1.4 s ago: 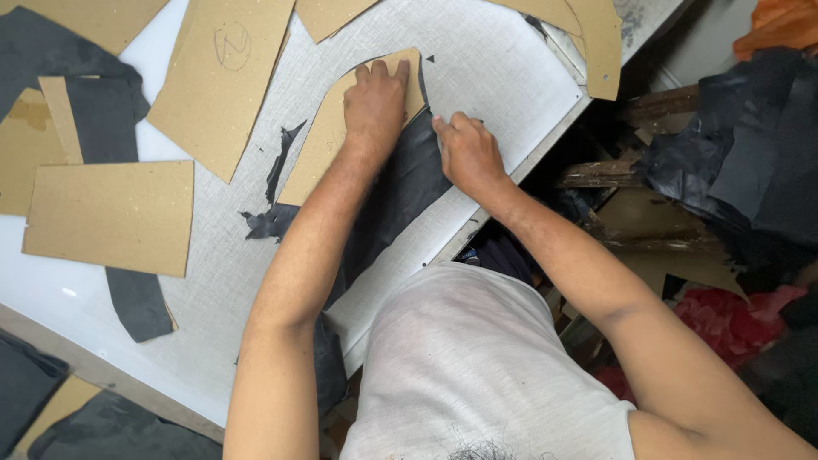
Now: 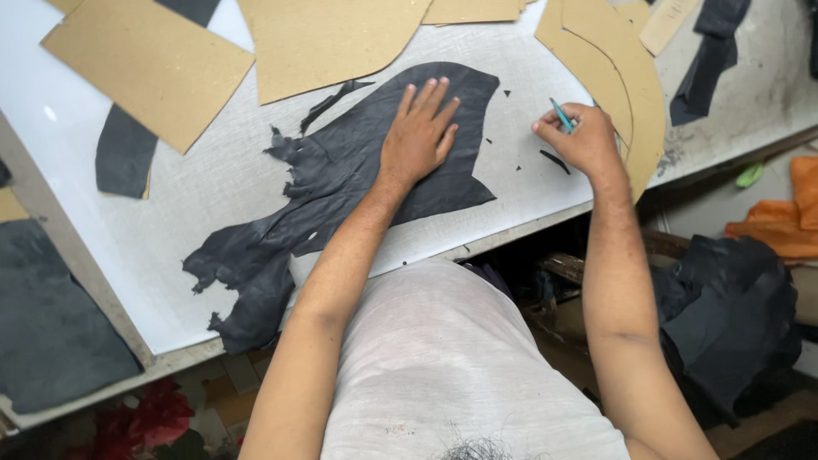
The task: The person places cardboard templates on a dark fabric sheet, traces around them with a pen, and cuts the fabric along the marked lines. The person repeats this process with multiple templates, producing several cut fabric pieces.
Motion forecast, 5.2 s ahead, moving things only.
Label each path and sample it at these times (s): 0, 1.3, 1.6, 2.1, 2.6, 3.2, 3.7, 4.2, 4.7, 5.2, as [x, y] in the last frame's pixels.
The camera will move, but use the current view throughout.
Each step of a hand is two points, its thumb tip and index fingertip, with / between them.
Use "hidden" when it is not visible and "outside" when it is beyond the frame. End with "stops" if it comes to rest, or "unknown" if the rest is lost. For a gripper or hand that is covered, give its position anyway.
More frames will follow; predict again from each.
teal craft knife: [561, 116] [405, 91] [400, 96] [446, 132] [464, 171] [458, 163] [455, 163] [400, 75] [362, 119] [463, 176]
wide curved dark fabric piece: [403, 121] [325, 84] [327, 70] [271, 100] [373, 215] [366, 164] [352, 175] [293, 140] [260, 134] [80, 196]
wide curved cardboard template: [335, 45] [335, 45] [332, 73] [326, 120] [276, 126] [276, 126] [276, 126] [276, 126] [243, 180] [111, 199]
left hand: [454, 127]/[456, 98] [291, 104]/[247, 96] [288, 95]/[250, 96] [188, 117]/[177, 104] [329, 184]/[337, 171] [352, 194]/[350, 167] [360, 254]/[350, 239] [264, 139]/[249, 126] [253, 123]/[249, 129] [61, 168]/[40, 176]
right hand: [535, 127]/[545, 123] [395, 95]/[394, 39] [393, 105]/[385, 56] [416, 142]/[412, 126] [429, 183]/[428, 174] [451, 165]/[437, 157] [442, 160]/[434, 155] [375, 75]/[371, 60] [351, 127]/[340, 98] [436, 177]/[437, 169]

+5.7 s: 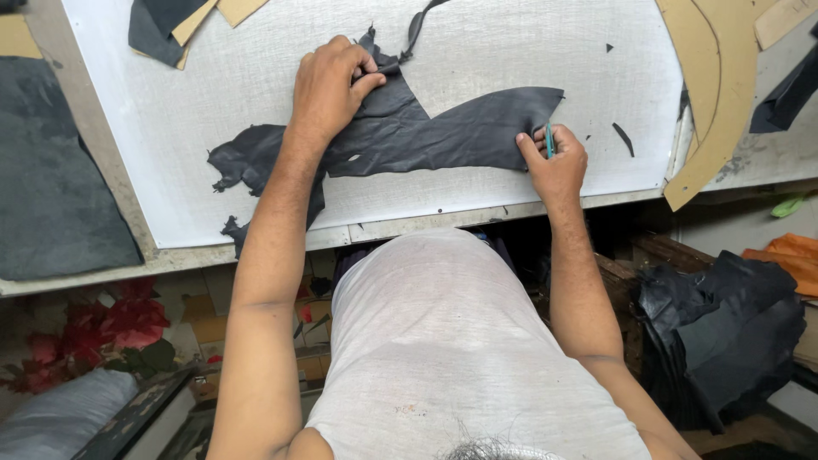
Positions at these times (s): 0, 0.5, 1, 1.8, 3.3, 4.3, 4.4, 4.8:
teal craft knife: [550, 141] [573, 113] [582, 111] [612, 117] [652, 214] [654, 154] [649, 173] [656, 184]
ragged dark fabric sheet: [390, 134] [414, 106] [393, 105] [396, 115] [490, 172] stops
wide curved dark fabric piece: [173, 10] [173, 10] [173, 10] [173, 10] [173, 10] outside outside outside
wide curved cardboard template: [194, 23] [194, 23] [194, 23] [194, 23] [194, 23] outside outside outside
left hand: [384, 77]/[369, 71] [412, 135]/[422, 119] [468, 182]/[443, 101] [357, 146]/[326, 106] [633, 241]/[691, 182] outside outside [315, 13]/outside
right hand: [521, 136]/[533, 143] [546, 106]/[564, 117] [552, 102]/[560, 107] [582, 119]/[581, 105] [657, 223]/[668, 223] [640, 177]/[647, 154] [645, 180]/[660, 154] [648, 195]/[668, 167]

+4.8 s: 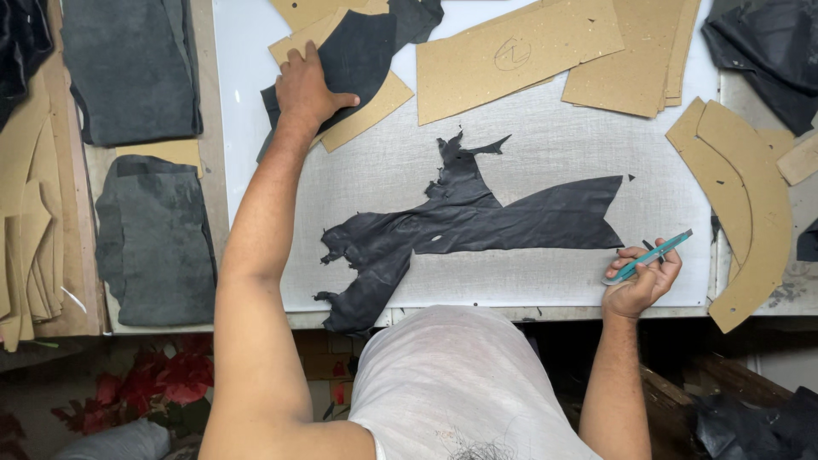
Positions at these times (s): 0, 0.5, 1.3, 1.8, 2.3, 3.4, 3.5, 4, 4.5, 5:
teal craft knife: [649, 257] [646, 254] [641, 248] [640, 250] [641, 248] [559, 248] [554, 253] [586, 248] [627, 241] [638, 240]
ragged dark fabric sheet: [463, 217] [463, 217] [463, 217] [463, 217] [463, 217] [463, 217] [463, 217] [463, 217] [411, 217] [415, 206]
wide curved dark fabric piece: [348, 64] [246, 65] [321, 59] [354, 42] [292, 18] hidden hidden hidden hidden hidden
wide curved cardboard template: [307, 38] [263, 110] [370, 90] [402, 78] [361, 27] hidden hidden hidden hidden hidden
rectangular cardboard template: [364, 109] [364, 109] [351, 108] [359, 107] [364, 52] hidden hidden hidden hidden hidden
long dark fabric strip: [415, 19] [415, 19] [415, 19] [415, 19] [335, 90] [388, 159] [429, 200] [306, 164] [261, 161] [261, 161]
long cardboard strip template: hidden [373, 15] [373, 15] hidden hidden [368, 153] [410, 203] [469, 221] [512, 203] [561, 151]
left hand: [357, 109]/[305, 43] [272, 58]/[209, 21] [331, 99]/[267, 73] [337, 52]/[307, 27] [314, 67]/[290, 77] [319, 209]/[312, 187] [355, 229]/[356, 215] [254, 157]/[254, 150] [376, 195]/[359, 185] [367, 191]/[356, 187]
right hand: [641, 266]/[659, 241] [640, 263]/[655, 239] [637, 254]/[651, 229] [637, 256]/[649, 230] [636, 255]/[648, 228] [542, 242]/[531, 231] [553, 229]/[535, 214] [566, 228]/[569, 217] [605, 223]/[628, 201] [636, 208]/[665, 196]

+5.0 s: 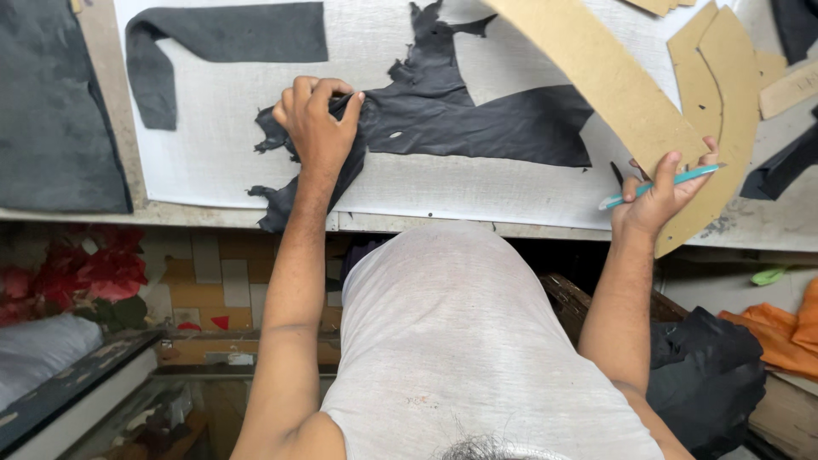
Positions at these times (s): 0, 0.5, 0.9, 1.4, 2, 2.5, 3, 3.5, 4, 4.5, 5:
teal craft knife: [662, 185] [587, 177] [562, 185] [622, 197] [619, 183] [643, 166] [790, 96] [657, 163] [576, 175] [538, 134] [481, 58]
ragged dark fabric sheet: [422, 121] [428, 137] [428, 137] [428, 137] [428, 137] [473, 104] [392, 111] stops
long dark fabric strip: [215, 33] [215, 33] [215, 33] outside [198, 3] outside stops
long cardboard strip template: [601, 70] [421, 109] [264, 38] [469, 23] outside outside stops
small cardboard strip template with hole: [789, 89] [789, 89] [789, 89] [789, 89] [789, 89] [789, 89] [791, 72] [579, 122] [499, 145] [491, 154] [501, 155]
left hand: [360, 96]/[347, 89] [304, 91]/[286, 83] [175, 70]/[139, 53] outside outside [474, 154]/[471, 105] [568, 213]/[584, 140] [446, 173]/[423, 129] [464, 181]/[462, 152] [500, 212]/[502, 170] [511, 214]/[512, 169]
right hand: [673, 150]/[706, 138] [567, 156]/[589, 124] [542, 167]/[542, 148] [605, 173]/[606, 161] [601, 169]/[607, 157] [608, 156]/[617, 168] [756, 81]/[808, 89] [621, 155]/[631, 139] [553, 169]/[560, 156] [534, 150]/[532, 124] [464, 132]/[439, 126]

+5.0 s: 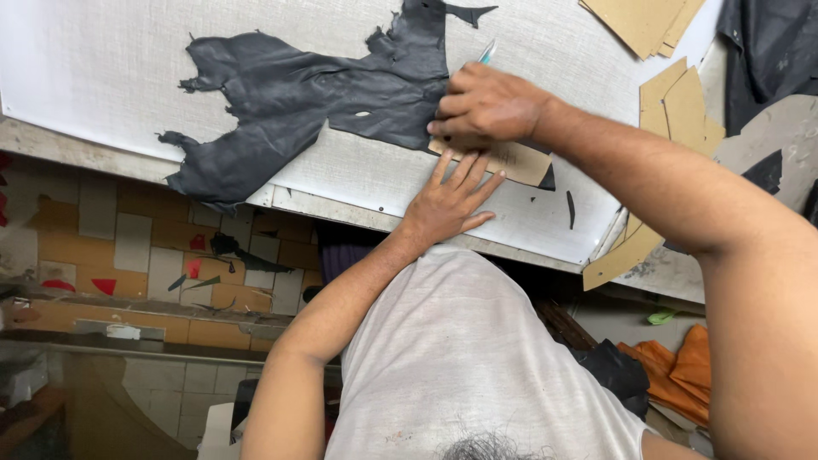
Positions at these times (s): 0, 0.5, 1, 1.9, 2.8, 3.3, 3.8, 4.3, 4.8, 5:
teal craft knife: [486, 56] [529, 112] [564, 157] [607, 207] [475, 102] [418, 61] [601, 179] [577, 134] [527, 139] [522, 149]
ragged dark fabric sheet: [377, 96] [377, 96] [377, 96] [377, 96] [377, 96] [290, 96] [462, 52] [433, 56] [404, 70] [400, 81]
small cardboard strip template with hole: [496, 157] [479, 150] [472, 147] [543, 157] [729, 166] stops
small rectangular dark fabric strip: hidden hidden hidden [572, 157] [702, 197] stops
triangular dark fabric offcut: hidden hidden [518, 96] [518, 96] [238, 186] hidden hidden hidden hidden hidden
left hand: [495, 217]/[501, 172] [498, 216]/[494, 177] [501, 204]/[500, 163] [565, 172]/[557, 153] [260, 183]/[245, 167] [181, 159]/[176, 155] outside [286, 85]/[274, 91] [263, 96]/[270, 102] [276, 114]/[278, 116]
right hand: [460, 131]/[436, 122] [465, 133]/[457, 120] [560, 169]/[565, 147] [571, 199]/[597, 174] [444, 104]/[446, 84] [393, 57]/[406, 67] [566, 154]/[582, 158] [551, 127]/[559, 120] [490, 143]/[508, 139] [503, 143]/[509, 150]

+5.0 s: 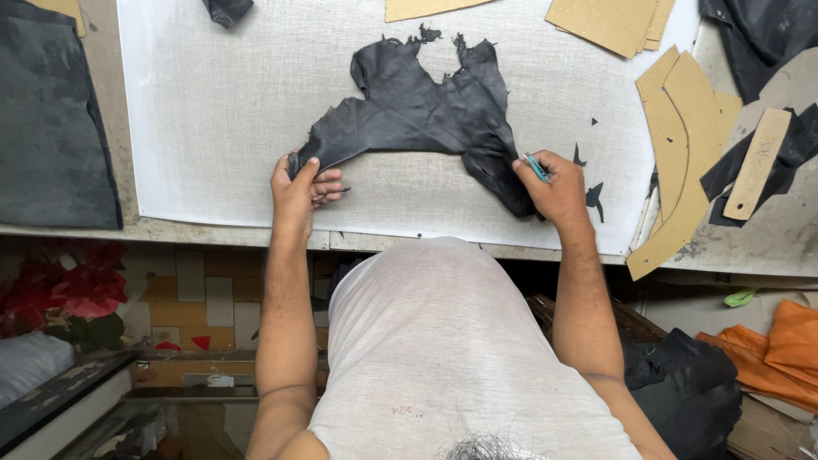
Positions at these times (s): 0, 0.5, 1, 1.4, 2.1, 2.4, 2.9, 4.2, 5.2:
teal craft knife: [537, 167] [538, 166] [538, 152] [527, 129] [533, 136] [536, 132] [527, 144] [784, 283] [670, 221]
ragged dark fabric sheet: [419, 118] [425, 116] [423, 116] [423, 131] [431, 135] [427, 133] [398, 116] [421, 109] [421, 109]
arc-shaped cardboard template: [702, 160] [702, 160] [702, 160] [702, 160] [702, 160] [702, 160] [702, 160] outside [783, 133]
left hand: [315, 156]/[317, 157] [323, 143]/[322, 145] [320, 181]/[275, 148] [461, 144]/[464, 114] [424, 193]/[400, 136] [352, 210]/[353, 178] [465, 132]/[481, 119] [506, 132]/[511, 84] [395, 189]/[363, 149]
right hand: [518, 163]/[525, 169] [511, 162]/[524, 173] [506, 148]/[518, 146] [501, 125]/[516, 140] [510, 128]/[526, 133] [516, 124]/[530, 129] [504, 150]/[519, 140] [786, 256]/[817, 257] [637, 218]/[670, 211]

